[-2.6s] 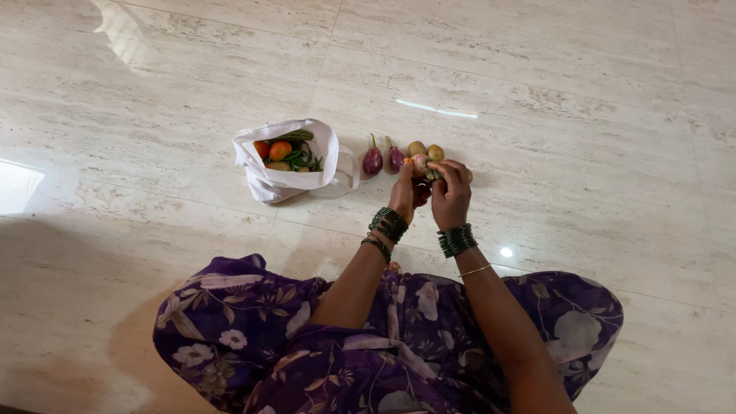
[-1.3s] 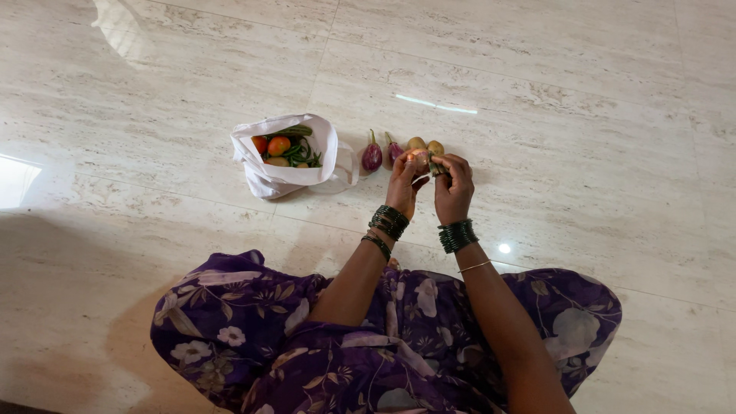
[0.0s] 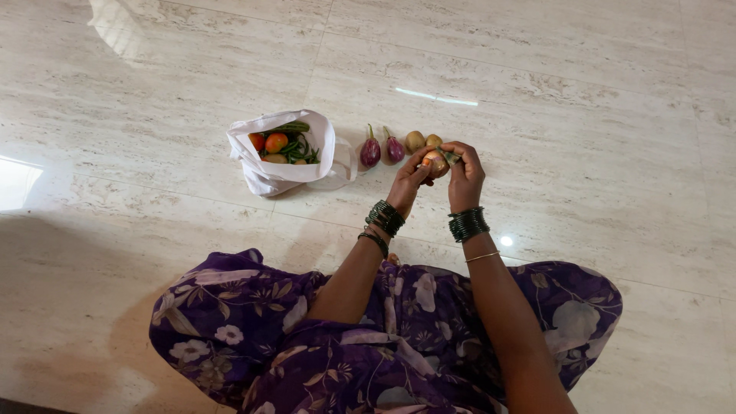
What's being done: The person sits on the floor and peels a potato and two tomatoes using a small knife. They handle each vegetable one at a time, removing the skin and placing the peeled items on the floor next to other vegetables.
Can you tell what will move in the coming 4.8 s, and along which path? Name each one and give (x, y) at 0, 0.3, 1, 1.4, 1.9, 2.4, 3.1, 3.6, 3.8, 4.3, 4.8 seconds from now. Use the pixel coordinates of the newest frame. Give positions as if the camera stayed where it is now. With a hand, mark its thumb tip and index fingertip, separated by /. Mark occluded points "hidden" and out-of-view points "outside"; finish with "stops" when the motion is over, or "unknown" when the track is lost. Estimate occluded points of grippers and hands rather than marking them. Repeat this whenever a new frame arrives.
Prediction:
small green checked cloth: (450, 156) (448, 152) (437, 162) (443, 157) (450, 160) (446, 162) (450, 165) (447, 161) (444, 162) (443, 160) (428, 168)
left hand: (429, 163)/(434, 147) (425, 160)/(429, 144) (426, 162)/(425, 144) (419, 163)/(415, 147) (425, 168)/(418, 148) (417, 165)/(417, 148) (422, 166)/(421, 155) (418, 164)/(420, 148) (420, 164)/(416, 149) (420, 165)/(417, 154) (420, 166)/(416, 146)
right hand: (454, 157)/(445, 147) (452, 158)/(446, 143) (446, 165)/(435, 152) (446, 161)/(441, 146) (448, 163)/(447, 148) (445, 163)/(443, 149) (450, 166)/(442, 153) (448, 164)/(442, 151) (447, 167)/(442, 150) (444, 164)/(441, 149) (435, 169)/(426, 158)

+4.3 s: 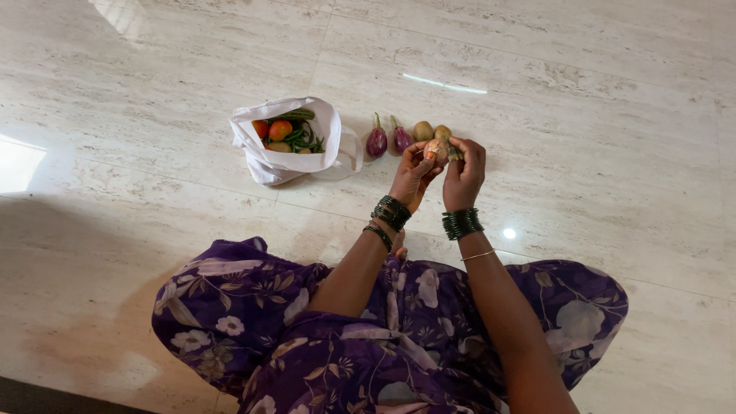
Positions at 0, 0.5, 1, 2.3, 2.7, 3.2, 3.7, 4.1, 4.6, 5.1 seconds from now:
pinkish onion: (436, 152) (430, 151) (437, 150) (431, 156) (434, 154) (421, 155) (423, 159) (422, 155) (429, 166) (439, 167)
small green checked cloth: (454, 152) (438, 159) (456, 155) (441, 161) (449, 151) (429, 156) (433, 156) (437, 156) (441, 158) (505, 159)
left hand: (430, 156)/(427, 145) (429, 158)/(426, 136) (433, 156)/(432, 139) (422, 150)/(432, 147) (423, 151)/(428, 143) (412, 145)/(421, 141) (412, 149)/(427, 157) (404, 151)/(422, 151) (425, 162)/(431, 156) (438, 171)/(427, 152)
right hand: (455, 156)/(452, 140) (445, 161)/(436, 150) (459, 157)/(454, 142) (451, 162)/(439, 148) (454, 159)/(450, 140) (440, 165)/(429, 144) (438, 165)/(423, 152) (443, 164)/(438, 146) (447, 163)/(435, 147) (509, 160)/(505, 146)

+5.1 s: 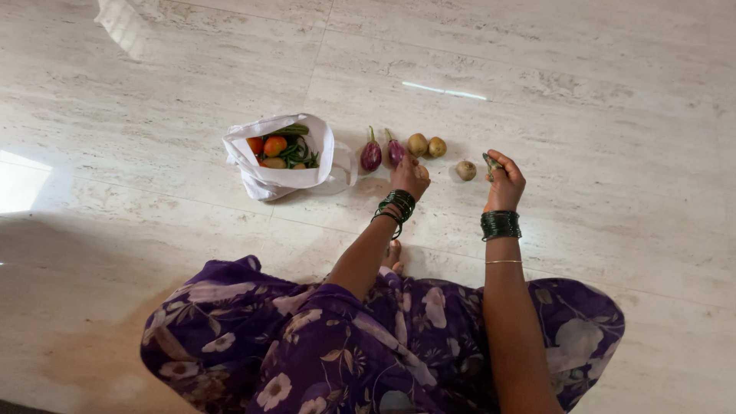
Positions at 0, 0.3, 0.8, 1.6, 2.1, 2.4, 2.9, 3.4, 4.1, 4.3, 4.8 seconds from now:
pinkish onion: (426, 177) (432, 178) (441, 180) stops
small green checked cloth: (492, 166) (498, 162) (523, 170) (488, 160) (533, 144) (496, 145) (443, 160) (413, 167) (418, 180) stops
orange-yellow tomato: (275, 146) (275, 146) (275, 146) (300, 129) (311, 122) (405, 110) (433, 190) (406, 182) stops
left hand: (428, 179)/(415, 160) (430, 196)/(431, 176) (371, 122)/(376, 113) (307, 147)/(284, 131) (299, 118)/(309, 120) (378, 107)/(392, 88) (397, 162)/(418, 161) (390, 162)/(406, 154) (385, 155)/(409, 165) stops
right hand: (496, 167)/(491, 153) (500, 162)/(498, 148) (554, 172)/(543, 159) (494, 155)/(496, 142) (538, 137)/(549, 139) (499, 145)/(501, 134) (459, 155)/(444, 147) (418, 173)/(417, 158) (430, 187)/(416, 175) stops

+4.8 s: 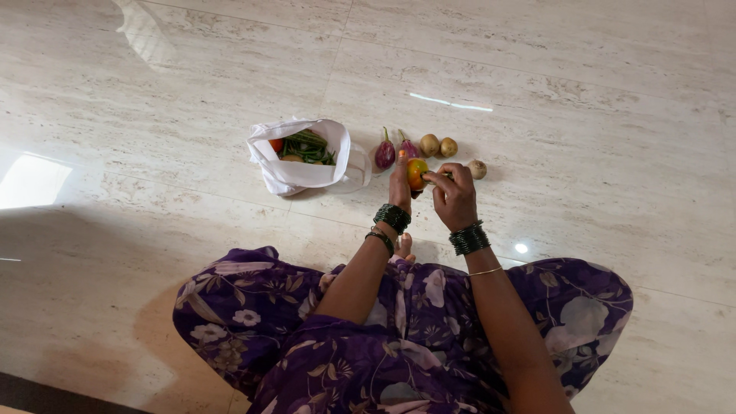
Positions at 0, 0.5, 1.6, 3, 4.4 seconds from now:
small green checked cloth: (430, 177) (436, 170) (437, 165) (414, 180) (428, 166)
orange-yellow tomato: (416, 174) (423, 177) (421, 172) (402, 172) (415, 176)
left hand: (400, 153)/(421, 165) (405, 158)/(426, 168) (400, 154)/(424, 163) (380, 159)/(402, 161) (393, 158)/(410, 160)
right hand: (439, 185)/(427, 176) (444, 179)/(433, 164) (440, 176)/(436, 157) (418, 188)/(416, 178) (435, 170)/(425, 156)

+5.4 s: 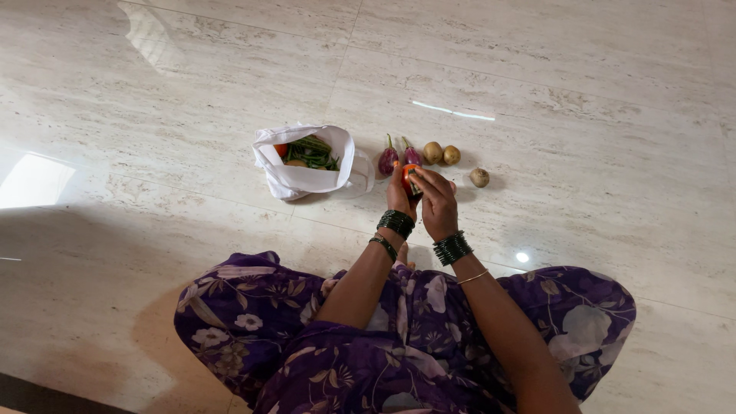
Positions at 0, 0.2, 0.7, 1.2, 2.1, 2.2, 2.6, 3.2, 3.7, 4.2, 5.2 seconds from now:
small green checked cloth: (414, 183) (425, 181) (428, 177) (422, 178) (438, 176) (436, 177) (429, 174) (431, 177) (442, 176) (444, 176) (425, 181)
orange-yellow tomato: (411, 176) (411, 177) (418, 176) (416, 173) (428, 169) (426, 172) (424, 167) (423, 170) (426, 174) (428, 179) (413, 184)
left hand: (395, 165)/(411, 167) (394, 166)/(411, 166) (409, 171)/(412, 165) (401, 167)/(410, 161) (412, 163)/(426, 149) (407, 164)/(428, 154) (405, 158)/(432, 164) (402, 156)/(432, 165) (404, 155)/(431, 170) (407, 156)/(430, 167) (390, 166)/(412, 170)
right hand: (427, 190)/(413, 174) (432, 185)/(426, 168) (436, 183)/(428, 166) (434, 186)/(422, 172) (442, 176)/(437, 164) (441, 176)/(436, 164) (436, 180)/(431, 167) (439, 179)/(435, 167) (433, 181)/(443, 162) (449, 175)/(443, 163) (427, 188)/(424, 175)

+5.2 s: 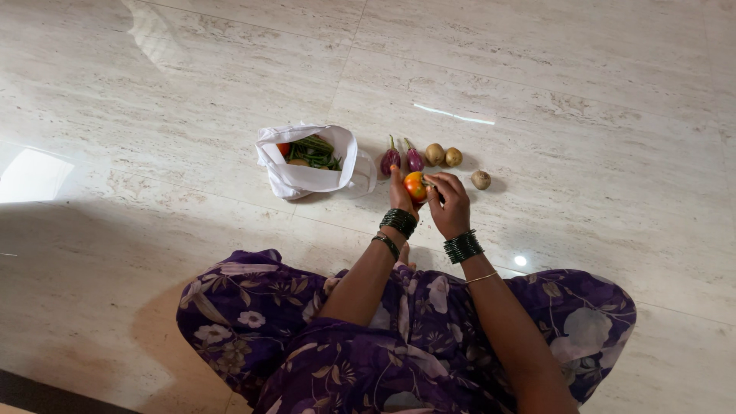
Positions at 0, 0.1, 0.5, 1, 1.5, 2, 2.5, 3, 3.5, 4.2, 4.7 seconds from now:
left hand: (392, 167)/(414, 171) (383, 169)/(405, 173) (408, 162)/(419, 161) (406, 158)/(427, 170) (405, 160)/(430, 171) (392, 160)/(416, 165) (394, 156)/(421, 163) (394, 155)/(420, 163) (394, 157)/(419, 160) (398, 155)/(415, 162) (395, 155)/(423, 165)

